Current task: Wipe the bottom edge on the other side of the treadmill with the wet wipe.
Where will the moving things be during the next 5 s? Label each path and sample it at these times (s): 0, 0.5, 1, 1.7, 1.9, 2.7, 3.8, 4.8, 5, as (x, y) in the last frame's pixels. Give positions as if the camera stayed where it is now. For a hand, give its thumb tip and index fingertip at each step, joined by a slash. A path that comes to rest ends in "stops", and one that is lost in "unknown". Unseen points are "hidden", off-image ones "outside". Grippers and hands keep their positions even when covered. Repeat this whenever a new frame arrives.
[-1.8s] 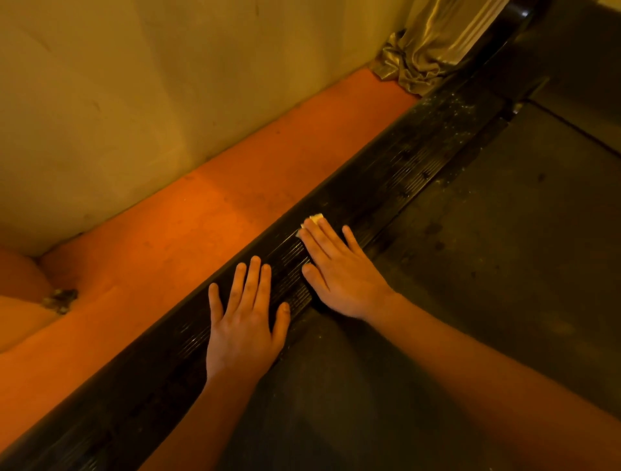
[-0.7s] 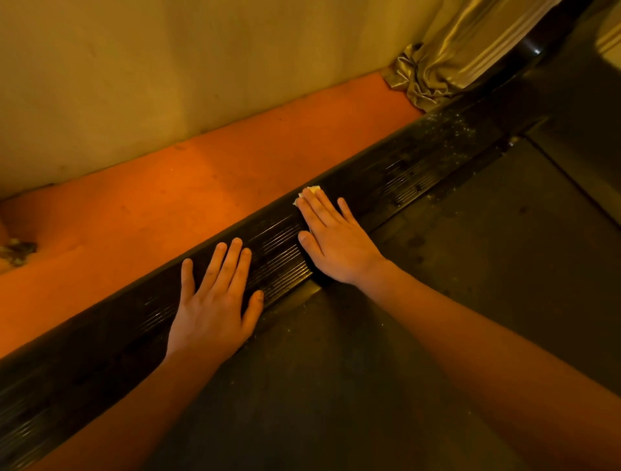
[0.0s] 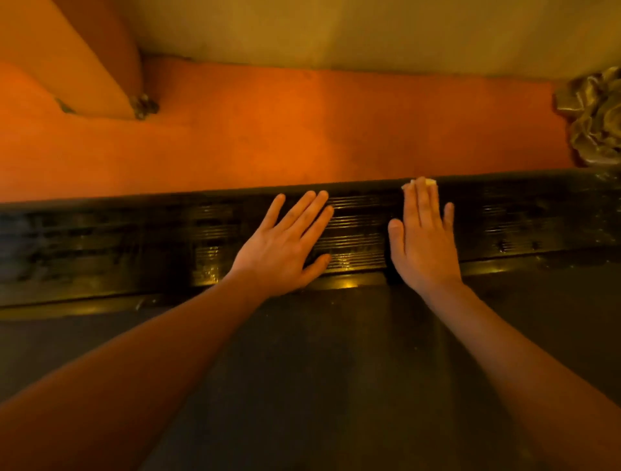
white wet wipe: (420, 185) (419, 174) (431, 215) (418, 258) (426, 220) (443, 193) (452, 220) (462, 215) (470, 199)
left hand: (329, 254)/(327, 205) (330, 250)/(329, 200) (333, 252)/(333, 203) (334, 249)/(331, 198) (335, 248)/(332, 198) (359, 229)/(341, 187) stops
right hand: (398, 215)/(414, 183) (397, 201)/(412, 172) (399, 246)/(422, 218) (419, 251)/(417, 220) (403, 251)/(419, 215) (424, 227)/(434, 191) (440, 260)/(446, 221) (447, 256)/(455, 217) (455, 235)/(464, 197)

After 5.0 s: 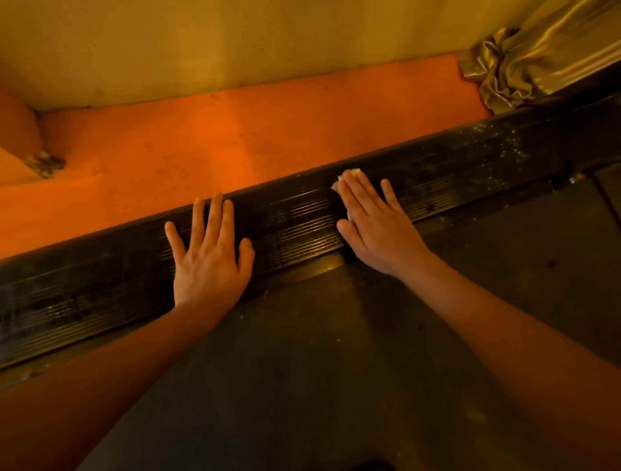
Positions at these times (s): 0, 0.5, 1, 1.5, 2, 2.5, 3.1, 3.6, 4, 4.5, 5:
white wet wipe: (345, 181) (368, 164) (378, 160) (387, 157) (397, 154) (398, 170) (416, 149) (421, 152) (430, 154) (438, 139) (446, 143)
left hand: (246, 239)/(224, 202) (245, 240)/(224, 202) (245, 238)/(222, 202) (244, 237)/(223, 200) (245, 238)/(224, 200) (301, 225)/(296, 189) (384, 212)/(377, 173) (387, 210)/(379, 171) stops
right hand: (341, 218)/(344, 180) (359, 197)/(363, 162) (367, 194)/(373, 160) (376, 183)/(382, 154) (385, 186)/(394, 153) (383, 201)/(394, 167) (401, 185)/(409, 149) (406, 184)/(415, 150) (414, 185)/(425, 152) (421, 170)/(431, 140) (430, 172)/(440, 141)

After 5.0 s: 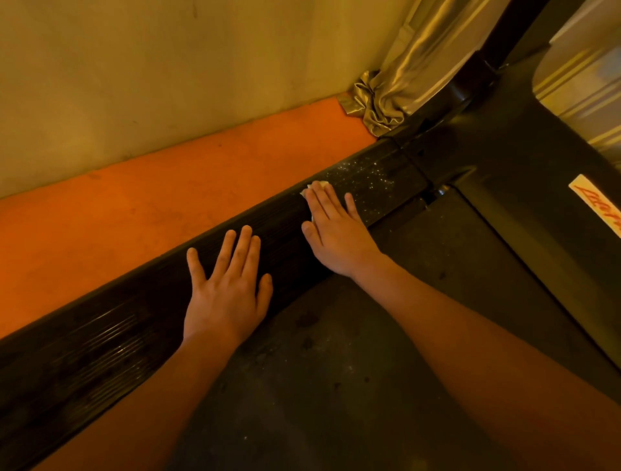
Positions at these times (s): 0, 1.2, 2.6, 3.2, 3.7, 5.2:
white wet wipe: (313, 189) (327, 171) (355, 167) (362, 160) (375, 160) (382, 189)
right hand: (306, 220)/(309, 188) (318, 197)/(321, 170) (346, 190)/(351, 165) (352, 182)/(357, 160) (365, 184)/(370, 159) (369, 205)/(377, 184)

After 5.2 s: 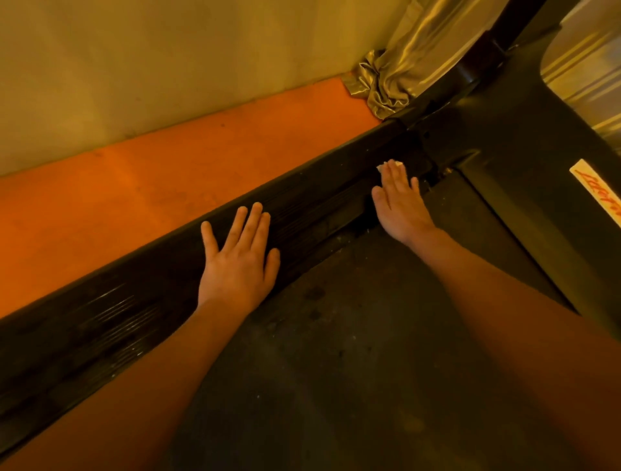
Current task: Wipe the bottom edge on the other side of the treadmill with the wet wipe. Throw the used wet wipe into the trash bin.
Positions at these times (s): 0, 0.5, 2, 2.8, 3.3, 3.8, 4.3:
white wet wipe: (389, 168) (330, 221) outside hidden hidden hidden hidden
left hand: (277, 246)/(263, 208) (212, 295)/(213, 255) outside unknown
right hand: (377, 184)/(384, 163) (334, 249)/(321, 207) outside unknown

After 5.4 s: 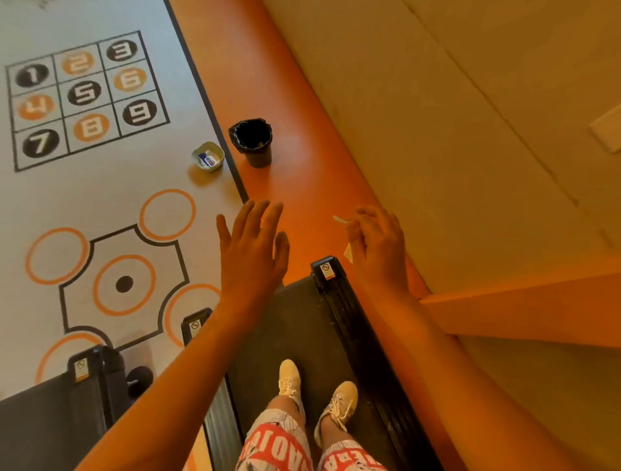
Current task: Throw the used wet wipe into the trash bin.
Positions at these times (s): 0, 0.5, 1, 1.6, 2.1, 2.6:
white wet wipe: (346, 235) (255, 158) (229, 96) (240, 84) (239, 83) (239, 92)
left hand: (280, 230)/(274, 203) (176, 160)/(172, 139) (171, 86)/(170, 72) (215, 76)/(216, 68) (213, 61)/(216, 56) (223, 89)/(226, 86)
right hand: (352, 219)/(351, 218) (256, 140)/(261, 147) (230, 81)/(235, 87) (244, 83)/(245, 89) (242, 79)/(242, 86) (242, 90)/(242, 96)

